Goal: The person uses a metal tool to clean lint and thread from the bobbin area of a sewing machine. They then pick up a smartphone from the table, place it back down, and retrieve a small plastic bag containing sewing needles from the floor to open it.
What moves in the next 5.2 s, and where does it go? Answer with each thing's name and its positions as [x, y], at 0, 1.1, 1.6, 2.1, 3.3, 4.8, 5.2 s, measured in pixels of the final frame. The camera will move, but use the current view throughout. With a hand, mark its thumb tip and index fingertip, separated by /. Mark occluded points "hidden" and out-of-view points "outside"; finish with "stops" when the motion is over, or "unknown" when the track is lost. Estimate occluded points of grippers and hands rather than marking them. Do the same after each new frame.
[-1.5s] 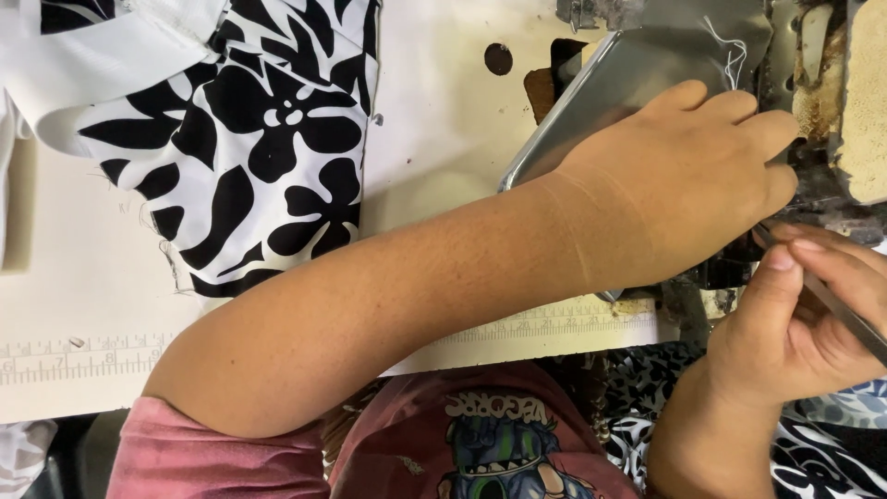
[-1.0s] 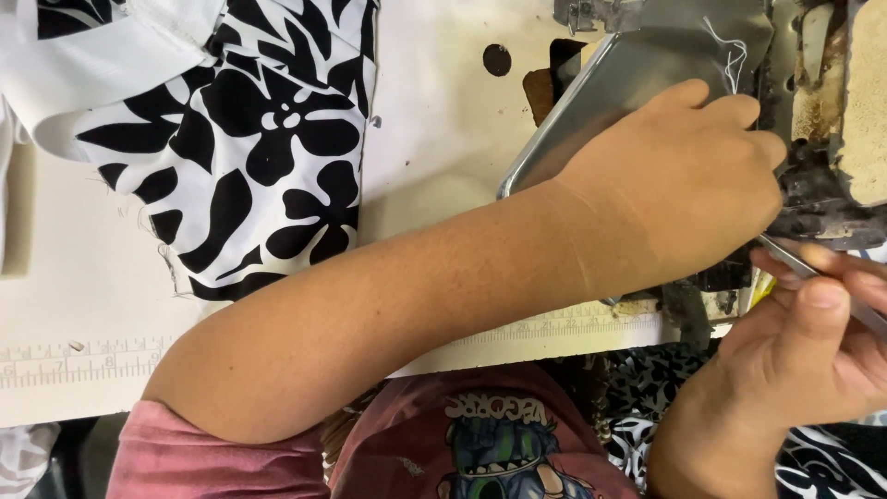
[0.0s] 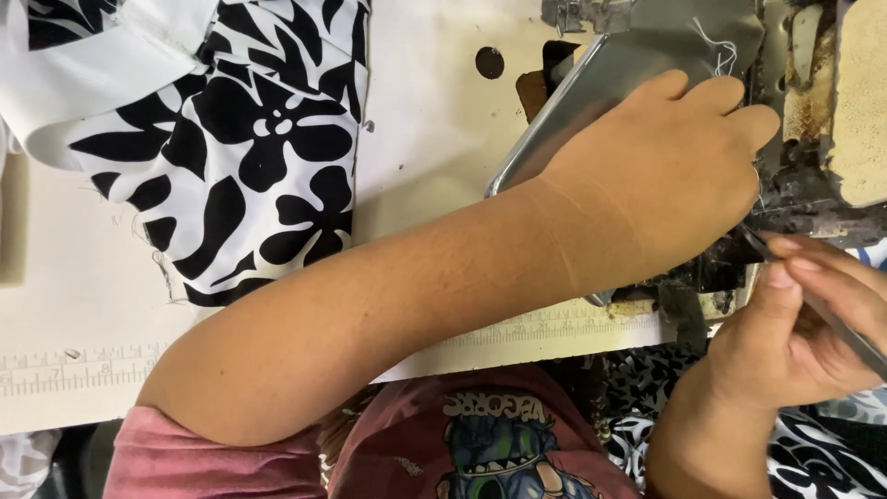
metal tweezers: [823, 308] [874, 444] [857, 355] outside [668, 352] hidden hidden
smartphone in a pink case: hidden outside [851, 300] [837, 271] stops
beige hinged sewing machine front cover: hidden [729, 297] [729, 297] [729, 297] [773, 276] hidden [762, 288]
left hand: [694, 186]/[692, 214] [693, 262]/[747, 225] [528, 257]/[518, 244] [758, 406]/[776, 376] [793, 280]/[810, 303] [646, 385]/[646, 390] [654, 404]/[648, 398]
right hand: [782, 264]/[798, 273] [836, 409]/[853, 402] [829, 348]/outside outside [673, 337]/[665, 327] [731, 267]/[776, 271] [747, 266]/[820, 258]

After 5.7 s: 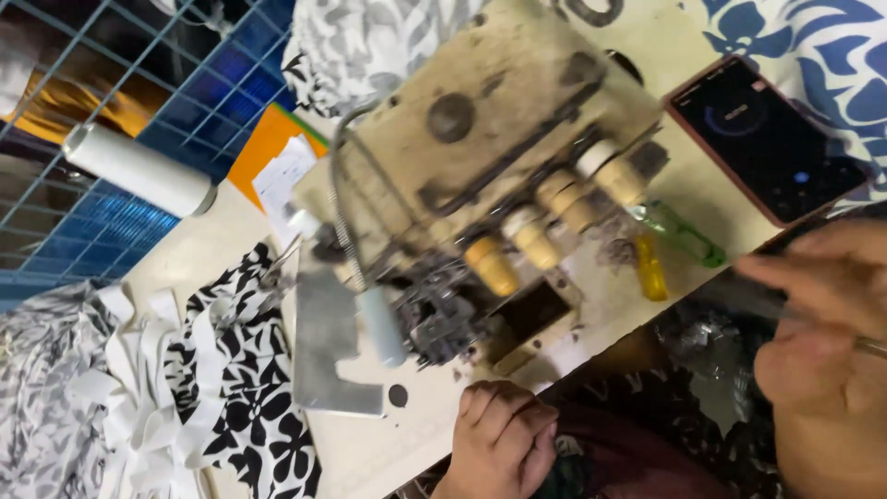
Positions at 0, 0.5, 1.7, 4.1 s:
metal tweezers: [862, 348] [710, 246] [537, 394] hidden
left hand: [550, 419]/[549, 413] [580, 369]/[576, 367] [540, 393]/[529, 399] outside
right hand: [821, 330]/[754, 259] [760, 276]/[740, 252] [607, 243]/[684, 151] unknown

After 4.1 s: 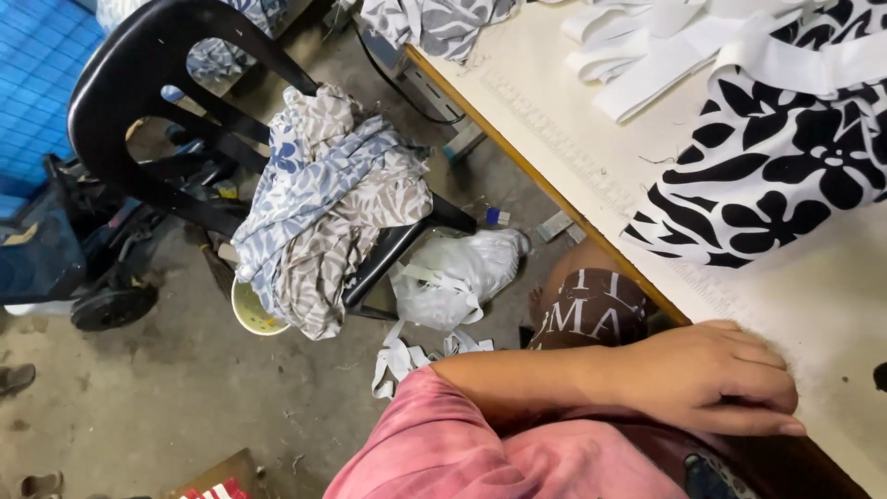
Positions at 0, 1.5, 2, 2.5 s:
left hand: [787, 432]/[779, 414] [630, 361]/[636, 354] [639, 365]/[637, 358] [711, 390]/[683, 398]

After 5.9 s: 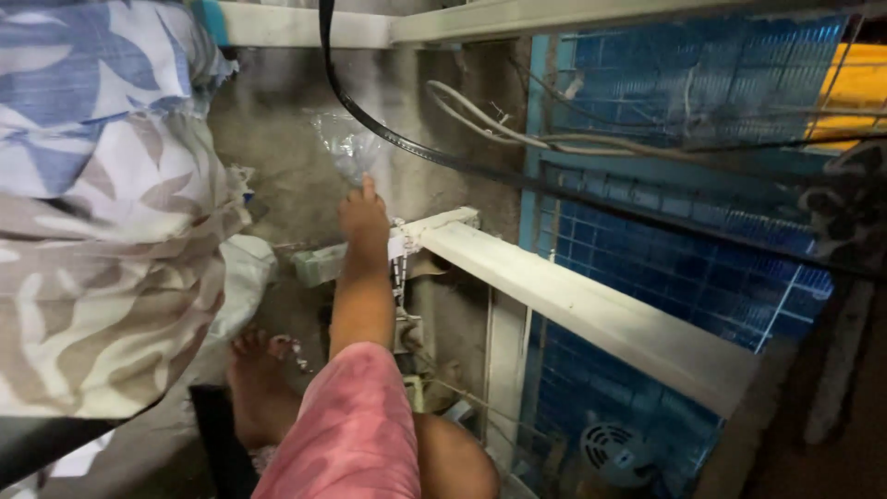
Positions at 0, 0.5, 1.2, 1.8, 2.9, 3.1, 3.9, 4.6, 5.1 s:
small clear plastic bag: [352, 146] [352, 146] [425, 441] outside outside outside outside outside outside
left hand: [378, 201]/[367, 178] [362, 211]/[355, 203] [407, 484]/[411, 479] outside outside outside outside outside outside

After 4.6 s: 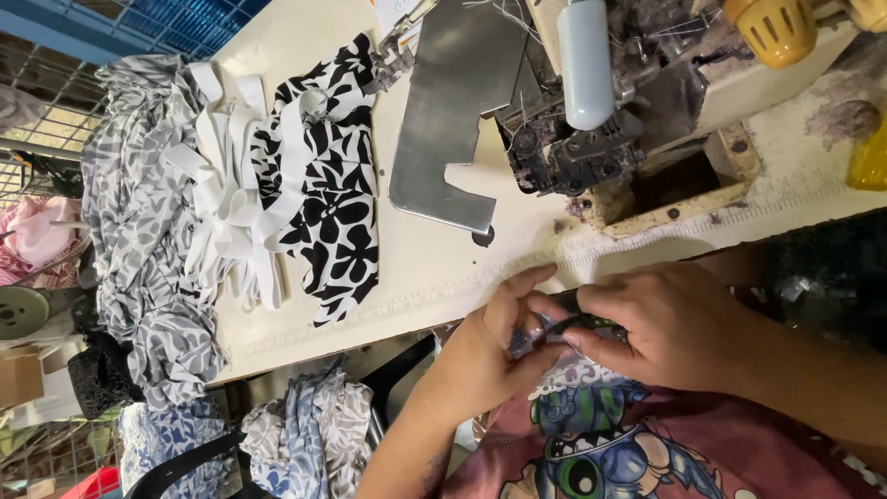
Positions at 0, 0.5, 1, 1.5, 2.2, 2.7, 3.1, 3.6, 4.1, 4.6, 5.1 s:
green thread snips: [589, 326] [583, 324] [582, 324] [596, 331] [620, 327] [644, 311] [642, 315] [633, 305] [602, 293] [591, 314] [584, 328]
small clear plastic bag: [557, 353] [562, 361] [557, 360] [555, 355] [563, 359] [556, 350] [554, 348] [546, 343] [548, 345] [534, 353] [531, 357]
left hand: [566, 350]/[546, 272] [562, 343]/[571, 318] [557, 343]/[571, 308] [557, 345]/[565, 305] [562, 368]/[548, 355] [527, 345]/[542, 336] [543, 339]/[558, 328] [534, 335]/[542, 329] [540, 360]/[518, 297] [493, 348]/[495, 344] [495, 362]/[497, 347]
right hand: [572, 339]/[613, 327] [563, 339]/[590, 325] [559, 337]/[592, 319] [581, 350]/[612, 331] [592, 355]/[602, 352] [625, 330]/[615, 315] [622, 326]/[625, 317] [616, 320]/[613, 305] [579, 347]/[580, 302] [584, 334]/[587, 339] [564, 340]/[593, 348]

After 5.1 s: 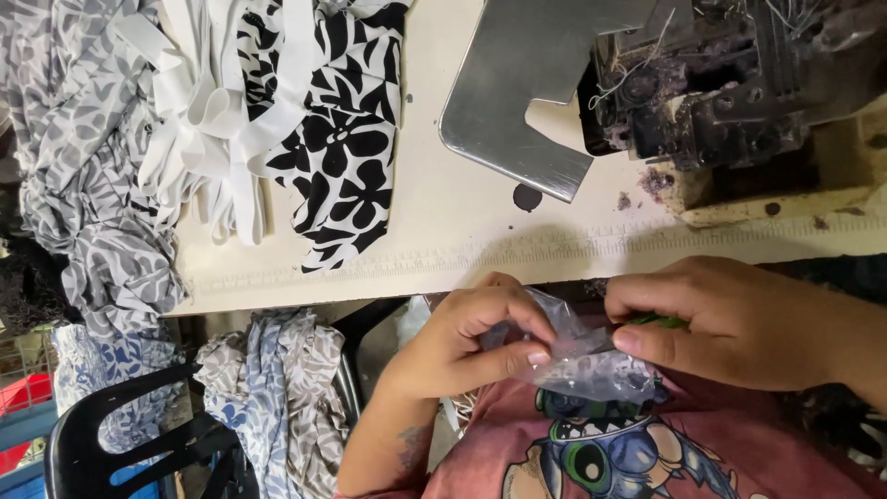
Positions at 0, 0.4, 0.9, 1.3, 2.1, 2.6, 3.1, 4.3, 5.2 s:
green thread snips: [638, 326] [581, 304] [511, 278] [493, 272] [486, 264] [476, 260] [461, 238] [533, 291] [677, 322]
small clear plastic bag: [579, 353] [511, 343] [445, 327] [429, 319] [435, 305] [438, 306] [424, 311] [452, 373] hidden
left hand: [545, 357]/[550, 341] [475, 333]/[469, 296] [411, 308]/[398, 275] [394, 294]/[385, 266] [408, 278]/[402, 249] [409, 275]/[403, 242] [407, 292]/[373, 202] [475, 383]/[460, 345] [594, 341]/[592, 331]
right hand: [616, 337]/[640, 348] [552, 321]/[576, 320] [490, 298]/[517, 301] [468, 285]/[504, 291] [460, 279]/[498, 283] [448, 274]/[486, 278] [436, 286]/[410, 254] [494, 340]/[492, 333] [626, 335]/[618, 331]

